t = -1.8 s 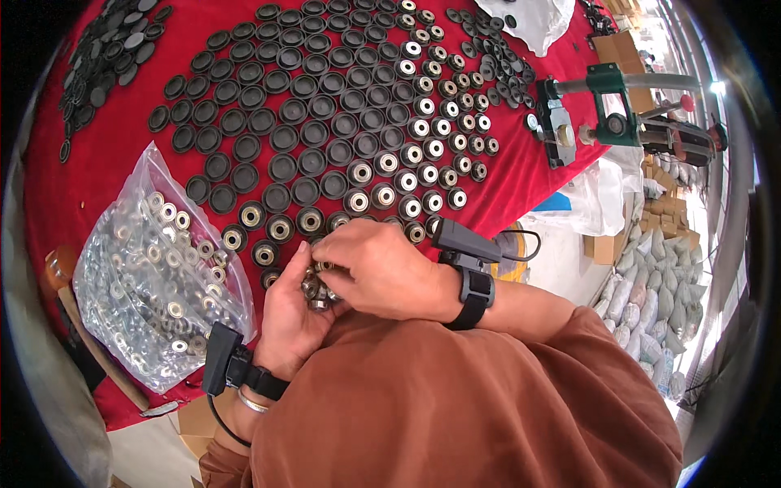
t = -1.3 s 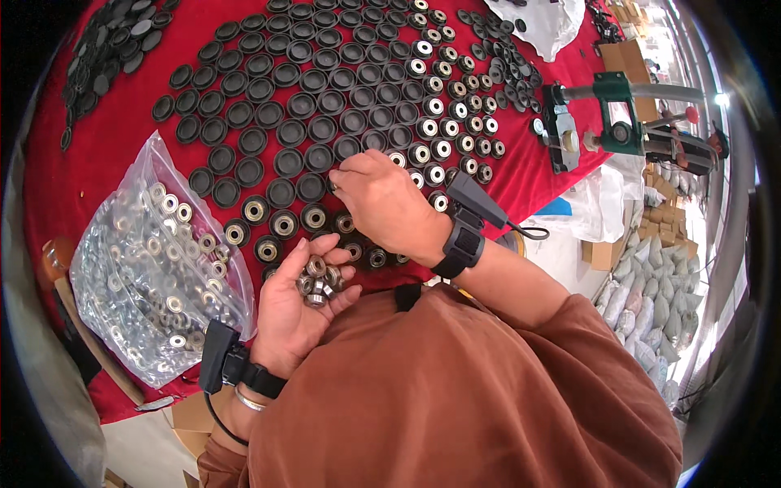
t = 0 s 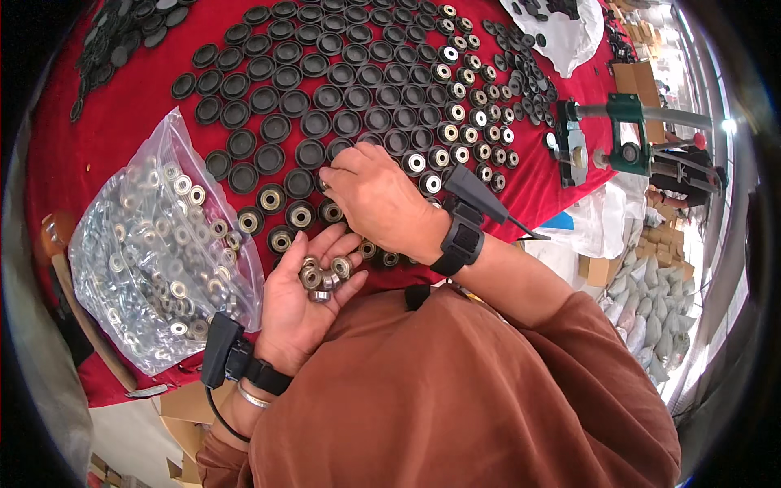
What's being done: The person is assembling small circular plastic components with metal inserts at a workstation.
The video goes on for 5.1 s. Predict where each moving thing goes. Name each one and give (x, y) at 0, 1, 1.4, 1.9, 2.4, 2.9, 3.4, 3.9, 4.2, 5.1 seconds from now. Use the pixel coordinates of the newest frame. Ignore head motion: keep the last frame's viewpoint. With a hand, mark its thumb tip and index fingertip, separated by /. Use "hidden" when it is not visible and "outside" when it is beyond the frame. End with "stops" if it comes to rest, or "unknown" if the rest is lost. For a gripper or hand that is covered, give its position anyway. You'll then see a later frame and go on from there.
handful of metal bearings: (322, 277) (327, 284) (325, 285) (319, 283) (304, 262) (303, 276) (290, 275) (295, 274) stops
metal bearing: hidden hidden hidden hidden hidden hidden (302, 254) (308, 201) (295, 183) (300, 182)
left hand: (299, 234)/(341, 227) (306, 242)/(343, 242) (304, 243)/(341, 243) (295, 241)/(329, 238) (270, 217)/(294, 192) (273, 235)/(307, 226) (262, 240)/(291, 230) (271, 239)/(306, 229) (273, 239)/(308, 232) (274, 236)/(310, 222)
right hand: (339, 199)/(334, 186) (328, 194)/(317, 179) (309, 190)/(307, 179) (297, 182)/(303, 167) (303, 167)/(312, 177) (304, 183)/(311, 165) (314, 247)/(301, 231) (324, 223)/(316, 206) (305, 197)/(309, 187) (332, 272)/(323, 257)

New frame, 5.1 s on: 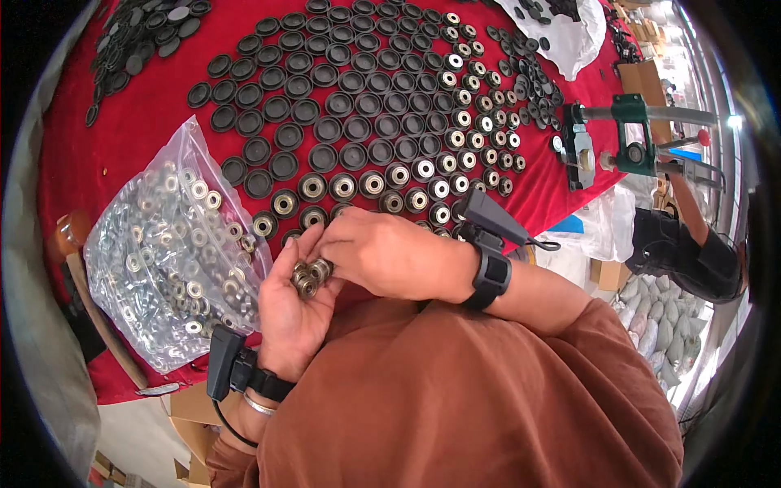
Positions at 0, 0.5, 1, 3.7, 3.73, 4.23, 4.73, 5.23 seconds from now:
handful of metal bearings: (310, 276) (310, 272) (312, 261) (325, 250) stops
metal bearing: (321, 265) (320, 157) stops
metal bearing: hidden hidden hidden (338, 244) (341, 246) (406, 145) (398, 146) (423, 157)
left hand: (287, 239)/(321, 226) (292, 240)/(315, 234) (288, 228)/(321, 218) (308, 225)/(342, 213) (306, 226)/(342, 211) (320, 224)/(353, 213) (315, 213)/(353, 202) (318, 218)/(356, 208)
right hand: (343, 273)/(334, 259) (325, 168)/(323, 152) (336, 196)/(331, 179) (356, 229)/(352, 212) (347, 254)/(341, 240) (410, 152)/(416, 143) (397, 157)/(398, 146) (419, 166)/(425, 151)

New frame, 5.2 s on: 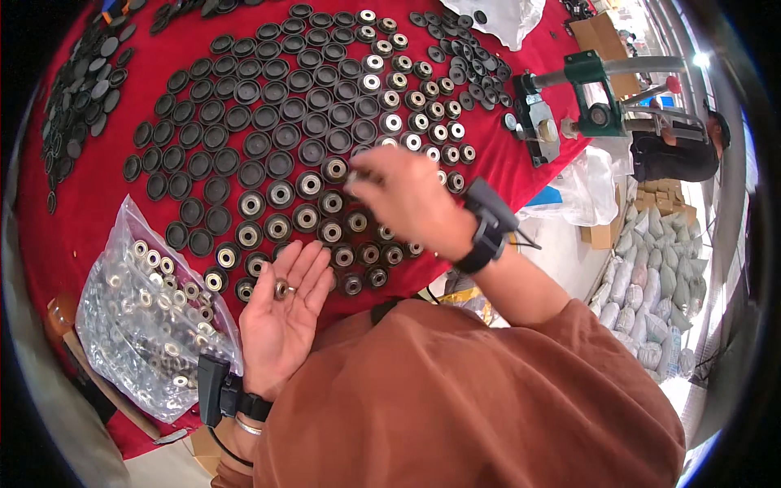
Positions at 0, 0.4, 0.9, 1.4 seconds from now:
metal bearing: (356, 177) (359, 155) stops
metal bearing: (282, 289) (285, 289) (290, 284) (363, 129)
left hand: (262, 262)/(300, 243) (265, 263)/(301, 244) (267, 257)/(309, 242) (292, 292)/(294, 268)
right hand: (354, 187)/(358, 169) (363, 161)/(364, 147) (308, 297)/(292, 277) (370, 138)/(367, 124)

